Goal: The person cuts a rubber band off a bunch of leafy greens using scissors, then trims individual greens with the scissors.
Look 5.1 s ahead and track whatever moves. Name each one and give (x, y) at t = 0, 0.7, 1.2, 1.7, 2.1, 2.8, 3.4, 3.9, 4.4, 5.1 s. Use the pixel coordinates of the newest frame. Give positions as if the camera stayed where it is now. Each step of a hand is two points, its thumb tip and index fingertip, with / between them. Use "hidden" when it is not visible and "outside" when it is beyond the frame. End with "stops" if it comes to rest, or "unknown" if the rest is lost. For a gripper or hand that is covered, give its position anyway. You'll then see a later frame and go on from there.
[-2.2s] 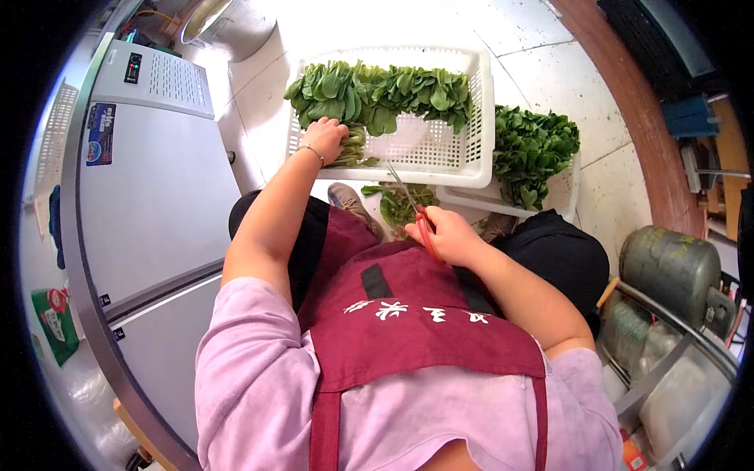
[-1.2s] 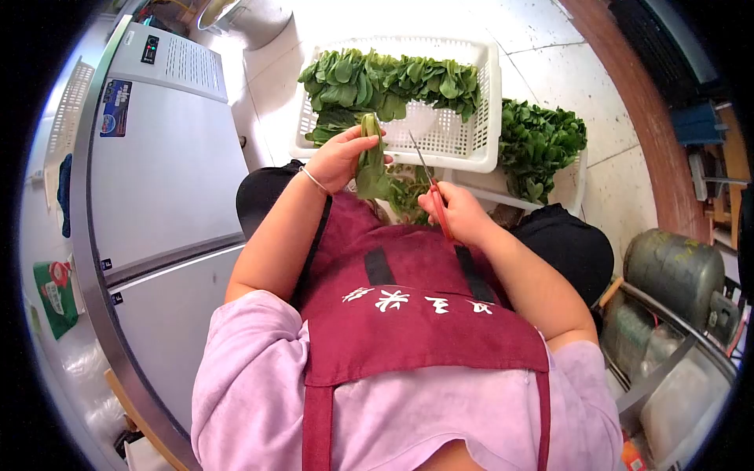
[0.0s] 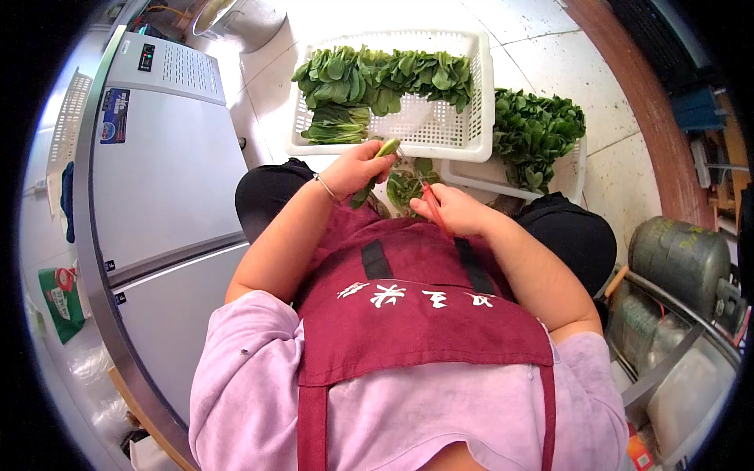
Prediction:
red-handled scissors: (425, 190) (416, 207) (428, 178) (449, 159) (437, 173) (425, 173) (425, 180) (426, 185) stops
small bok choy: (373, 168) (367, 204) (368, 95) (452, 65) hidden hidden hidden hidden hidden hidden
small bok choy: hidden hidden hidden hidden hidden (326, 103) (376, 147) (384, 159) (379, 160) (377, 163)
left hand: (391, 156)/(395, 159) (392, 189)/(388, 201) (381, 83)/(386, 89) (461, 47)/(444, 49) (354, 92)/(349, 96) (331, 104)/(326, 96) (384, 138)/(390, 129) (391, 146)/(396, 141) (387, 146)/(391, 143) (388, 153)/(392, 151)
right hand: (409, 203)/(428, 209) (403, 215)/(429, 236) (417, 196)/(432, 194) (435, 173)/(449, 175) (424, 190)/(434, 189) (412, 188)/(428, 187) (412, 190)/(419, 205) (414, 190)/(422, 217) (412, 192)/(419, 219) (410, 199)/(429, 216)

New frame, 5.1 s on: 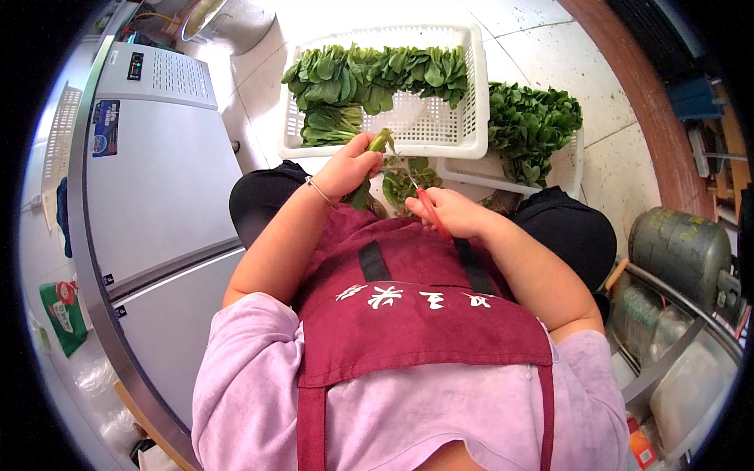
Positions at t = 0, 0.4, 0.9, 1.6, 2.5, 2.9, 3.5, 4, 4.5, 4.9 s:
red-handled scissors: (419, 191) (417, 197) (411, 206) (430, 172) (420, 173) (418, 177) (417, 181) (416, 183) (426, 173) (436, 163)
small bok choy: (370, 165) (371, 185) (363, 201) (381, 81) hidden hidden hidden hidden hidden hidden
small bok choy: hidden hidden hidden hidden hidden hidden hidden (337, 115) (339, 133) (363, 153)
left hand: (380, 155)/(384, 152) (385, 170)/(385, 180) (383, 187)/(383, 194) (387, 58)/(394, 72) (343, 110)/(342, 107) (348, 139)/(352, 130) (338, 137)/(341, 131) (338, 123)/(337, 111) (339, 106)/(355, 102) (364, 125)/(381, 125)
right hand: (404, 200)/(424, 217) (401, 206)/(421, 223) (399, 214)/(427, 237) (417, 191)/(430, 190) (409, 193)/(426, 191) (407, 194)/(423, 191) (408, 198)/(425, 193) (406, 200)/(423, 197) (411, 185)/(421, 187) (419, 174)/(426, 179)

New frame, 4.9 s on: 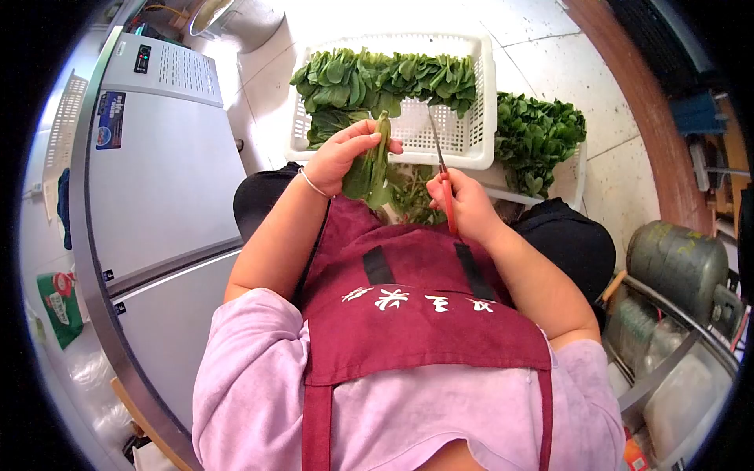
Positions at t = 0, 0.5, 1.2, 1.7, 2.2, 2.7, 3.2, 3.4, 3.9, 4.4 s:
red-handled scissors: (444, 174) (435, 185) (452, 165) (462, 160) (465, 158) (467, 156) (430, 197) (426, 204) (421, 212) (433, 195)
small bok choy: (373, 161) (384, 166) (416, 194) (426, 205) (407, 199) (400, 191) (381, 189) (381, 201) (370, 212) (358, 140)
left hand: (376, 133)/(392, 134) (383, 137)/(400, 136) (413, 169)/(423, 166) (427, 179)/(440, 180) (423, 169)/(438, 180) (408, 153)/(436, 160) (397, 171)/(406, 173) (398, 187)/(406, 192) (392, 195)/(397, 205) (373, 122)/(380, 128)
right hand: (428, 185)/(434, 189) (422, 195)/(432, 203) (432, 182)/(431, 186) (442, 181)/(439, 180) (447, 179)/(440, 180) (446, 173)/(440, 176) (414, 213)/(431, 216) (410, 220)/(432, 227) (407, 223)/(435, 243) (419, 212)/(438, 209)

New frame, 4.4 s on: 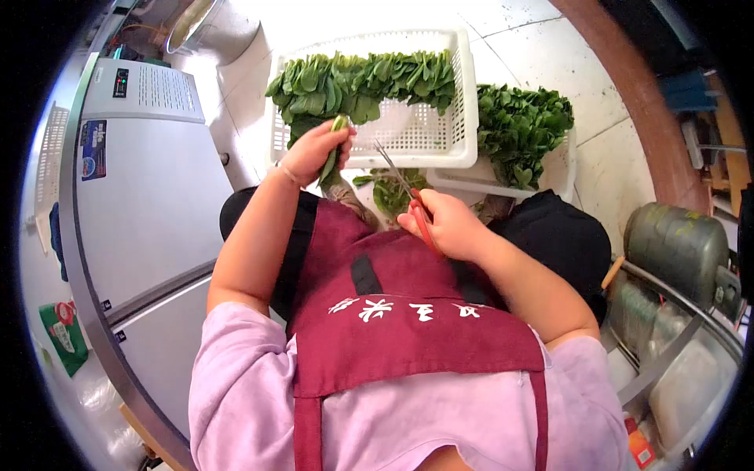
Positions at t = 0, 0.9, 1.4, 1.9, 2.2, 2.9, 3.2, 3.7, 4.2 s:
red-handled scissors: (413, 201) (414, 186) (404, 192) (402, 193) (404, 193) (403, 195) (412, 192) (406, 214) (399, 221)
small bok choy: (333, 151) (348, 74) hidden hidden hidden hidden hidden hidden hidden
small bok choy: hidden hidden hidden hidden (330, 120) (268, 110) (326, 163) (361, 214) (353, 230)
left hand: (347, 131)/(355, 135) (355, 55)/(360, 60) (320, 126)/(323, 119) (333, 128)/(339, 119) (328, 128)/(330, 117) (245, 103)/(249, 99) (340, 128)/(347, 128) (377, 191)/(371, 198) (374, 203)/(367, 215)
right hand: (400, 222)/(420, 216) (403, 201)/(421, 198) (394, 209)/(410, 204) (393, 211)/(412, 208) (394, 213)/(413, 208) (392, 211)/(411, 209) (394, 206)/(408, 209) (388, 226)/(409, 242) (386, 225)/(411, 251)

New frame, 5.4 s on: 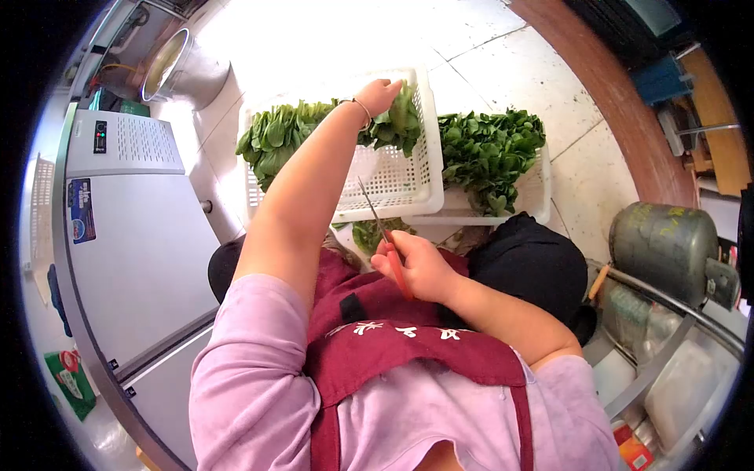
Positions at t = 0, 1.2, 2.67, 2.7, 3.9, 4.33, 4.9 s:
red-handled scissors: (388, 241) (374, 249) (378, 258) (377, 260) (380, 275) (377, 274) (375, 271)
small bok choy: (403, 111) (390, 122) hidden hidden hidden hidden hidden
small bok choy: hidden (290, 179) (317, 253) (316, 253) (324, 270) (309, 150) (295, 116)
left hand: (402, 84)/(397, 87) (295, 184)/(291, 175) (325, 233)/(339, 229) (327, 234)/(340, 230) (335, 273)/(328, 271) (315, 132)/(315, 141) (301, 97)/(297, 95)
right hand: (372, 262)/(390, 256) (365, 264)/(378, 262) (366, 278)/(385, 273) (366, 282)/(386, 275) (372, 295)/(405, 290) (374, 297)/(400, 284) (371, 290)/(394, 277)

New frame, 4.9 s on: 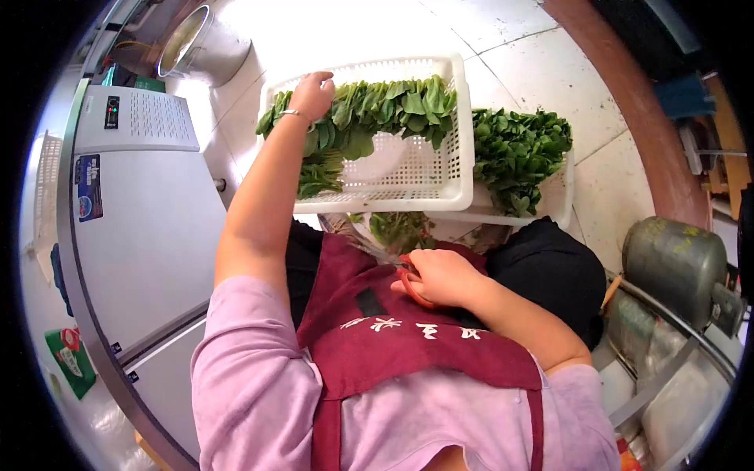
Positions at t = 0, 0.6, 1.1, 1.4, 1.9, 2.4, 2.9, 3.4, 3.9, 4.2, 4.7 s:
red-handled scissors: (401, 266) (396, 267) (397, 271) (398, 257) (405, 256) (407, 253) (400, 266) (407, 249) (407, 251) (413, 266) (414, 272)
small bok choy: hidden hidden (310, 163) (317, 190) (335, 214) (355, 245) (362, 260) (344, 258) (332, 263) (357, 266) (345, 250)
left hand: (330, 79)/(325, 76) (326, 190)/(328, 184) (315, 170)/(312, 166) (305, 183)/(313, 175) (312, 194)/(337, 193) (355, 220)/(366, 218) (373, 244)/(365, 243) (345, 232)/(359, 240) (326, 216)/(334, 242) (350, 221)/(359, 246) (333, 209)/(342, 228)
right hand: (395, 287)/(419, 274) (391, 289)/(415, 275) (392, 292)/(416, 279) (388, 275)/(396, 273) (390, 272)/(401, 273) (391, 271)/(408, 264) (385, 277)/(412, 291) (393, 259)/(411, 273) (388, 277)/(396, 273) (390, 281)/(396, 263) (399, 279)/(404, 272)

